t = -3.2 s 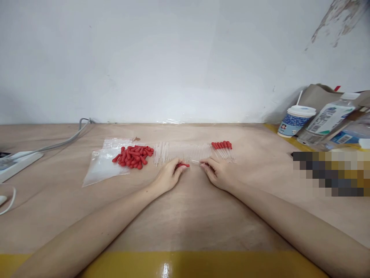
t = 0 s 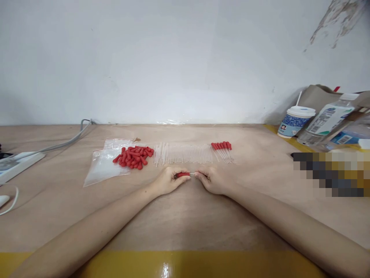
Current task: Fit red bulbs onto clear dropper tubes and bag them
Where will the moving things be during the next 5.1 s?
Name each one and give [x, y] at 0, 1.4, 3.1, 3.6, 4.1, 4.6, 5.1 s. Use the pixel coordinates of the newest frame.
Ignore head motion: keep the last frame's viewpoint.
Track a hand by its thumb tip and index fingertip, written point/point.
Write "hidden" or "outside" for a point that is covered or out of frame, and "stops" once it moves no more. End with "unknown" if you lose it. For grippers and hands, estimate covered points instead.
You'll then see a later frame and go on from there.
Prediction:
red rubber bulb: [184, 175] [228, 144] [235, 141] hidden hidden hidden hidden
clear dropper tube: [194, 175] hidden [239, 150] hidden hidden hidden hidden
clear dropper tube: hidden hidden hidden hidden hidden [210, 156] [200, 168]
left hand: [189, 178]/[192, 176] [186, 173]/[187, 173] [187, 174]/[187, 175] [187, 174]/[188, 175] [187, 174]/[187, 175] [186, 169]/[182, 177] [156, 148]/[158, 148]
right hand: [196, 174]/[199, 181] [223, 148]/[227, 156] [231, 148]/[237, 142] [216, 149]/[221, 144] [216, 154]/[215, 156] [213, 156]/[214, 160] [201, 171]/[202, 166]

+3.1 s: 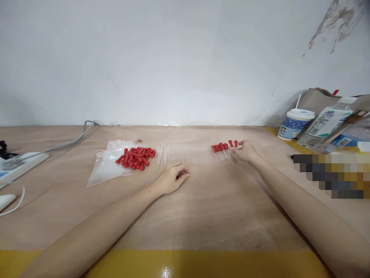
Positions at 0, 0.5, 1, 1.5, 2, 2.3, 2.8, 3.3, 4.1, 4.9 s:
red rubber bulb: hidden hidden hidden hidden hidden hidden [146, 139] [185, 168] [188, 174] [185, 172]
clear dropper tube: hidden hidden hidden [211, 158] [201, 169] [201, 169] [199, 170] [197, 166] [196, 173] [195, 172]
left hand: [188, 175]/[189, 176] [188, 175]/[189, 176] [188, 175]/[189, 176] [188, 170]/[183, 177] [158, 149]/[160, 149] [147, 148]/[152, 149] [151, 139]/[151, 139] [189, 172]/[189, 172] [189, 176]/[190, 177] [189, 175]/[190, 174]
right hand: [232, 149]/[238, 144] [217, 150]/[222, 146] [217, 156]/[215, 157] [214, 158]/[215, 161] [202, 172]/[203, 167] [202, 171]/[205, 169] [205, 169]/[203, 170] [204, 169]/[200, 167] [201, 174]/[196, 175] [201, 174]/[198, 175]

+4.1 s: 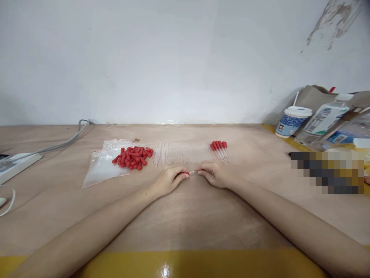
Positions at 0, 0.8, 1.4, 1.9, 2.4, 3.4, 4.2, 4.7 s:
red rubber bulb: [186, 174] [183, 172] [182, 172] [204, 140] hidden hidden hidden [231, 144]
clear dropper tube: [194, 172] [194, 171] [192, 172] [213, 145] hidden hidden hidden [232, 154]
clear dropper tube: hidden hidden hidden hidden hidden hidden [211, 154] [200, 160]
left hand: [187, 175]/[189, 176] [187, 174]/[188, 173] [186, 175]/[188, 173] [187, 173]/[187, 165] [187, 174]/[188, 170] [188, 174]/[189, 170] [175, 159]/[171, 162] [150, 155]/[151, 156]
right hand: [199, 173]/[194, 174] [200, 173]/[197, 174] [194, 172]/[196, 177] [216, 147]/[214, 150] [228, 147]/[229, 148] [213, 155]/[214, 159] [212, 155]/[214, 158] [205, 162]/[205, 165]

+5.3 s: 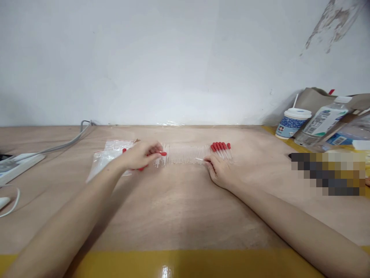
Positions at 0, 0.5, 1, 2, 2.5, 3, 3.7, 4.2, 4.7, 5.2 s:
red rubber bulb: [162, 154] [179, 171] [183, 168] [183, 171] [184, 174] [183, 173] [222, 141] [224, 145] hidden hidden
clear dropper tube: [201, 159] [197, 163] [194, 169] [195, 171] [194, 173] [193, 173] [227, 150] hidden hidden hidden
clear dropper tube: hidden hidden hidden hidden hidden hidden hidden hidden [210, 153] [212, 166]
left hand: [157, 155]/[160, 155] [183, 173]/[185, 173] [186, 170]/[187, 171] [187, 174]/[189, 172] [189, 177]/[191, 174] [187, 176]/[191, 172] [186, 174]/[188, 170] [186, 174]/[188, 173] [186, 175]/[188, 174] [154, 150]/[154, 149]
right hand: [207, 163]/[203, 163] [205, 166]/[200, 164] [201, 172]/[196, 171] [202, 172]/[200, 174] [199, 173]/[198, 177] [197, 173]/[203, 182] [226, 150]/[229, 155] [219, 152]/[225, 157] [211, 153]/[214, 158] [217, 172]/[222, 174]

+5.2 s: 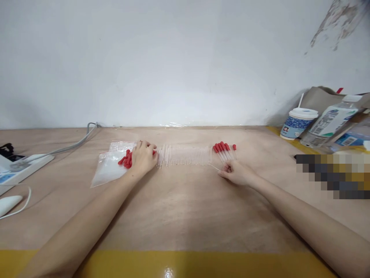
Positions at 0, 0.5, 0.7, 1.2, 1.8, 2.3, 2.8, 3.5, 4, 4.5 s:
red rubber bulb: hidden hidden hidden [193, 172] [191, 173] [189, 173] [191, 177] [188, 175] [189, 180] [189, 180]
clear dropper tube: [215, 168] [216, 166] [216, 164] [207, 167] [203, 172] [200, 173] [200, 177] [200, 175] [200, 180] [198, 180]
left hand: [157, 151]/[157, 150] [152, 151]/[155, 155] [150, 148]/[154, 149] [186, 172]/[191, 172] [193, 173]/[194, 174] [193, 174]/[194, 174] [193, 178]/[197, 180] [194, 178]/[195, 178] [195, 183]/[197, 180] [195, 183]/[198, 180]
right hand: [220, 173]/[225, 175] [220, 170]/[225, 175] [220, 171]/[224, 174] [215, 170]/[214, 171] [211, 174]/[208, 175] [207, 176]/[203, 178] [206, 177]/[200, 178] [208, 177]/[203, 178] [203, 179]/[202, 185] [199, 179]/[203, 189]

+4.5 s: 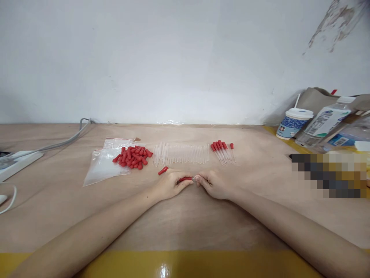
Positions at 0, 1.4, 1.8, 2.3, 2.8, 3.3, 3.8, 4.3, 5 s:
red rubber bulb: [186, 178] [224, 143] hidden hidden hidden hidden hidden hidden hidden
red rubber bulb: [163, 171] [180, 172] [181, 172] [183, 171] [183, 170] [186, 177] [184, 175] [183, 176] [197, 159]
clear dropper tube: hidden hidden [206, 154] [202, 163] [195, 173] [195, 177] [196, 174] [195, 176] [207, 163]
left hand: [192, 181]/[195, 179] [182, 174]/[184, 172] [183, 175]/[182, 176] [186, 175]/[189, 171] [187, 174]/[189, 173] [187, 179]/[191, 179] [189, 179]/[191, 175] [188, 180]/[191, 177] [187, 178]/[189, 167]
right hand: [196, 177]/[200, 187] [216, 152]/[219, 157] [211, 152]/[212, 153] [209, 167]/[204, 163] [202, 177]/[197, 175] [201, 177]/[197, 179] [203, 174]/[200, 174] [199, 175]/[199, 180] [211, 163]/[210, 169]

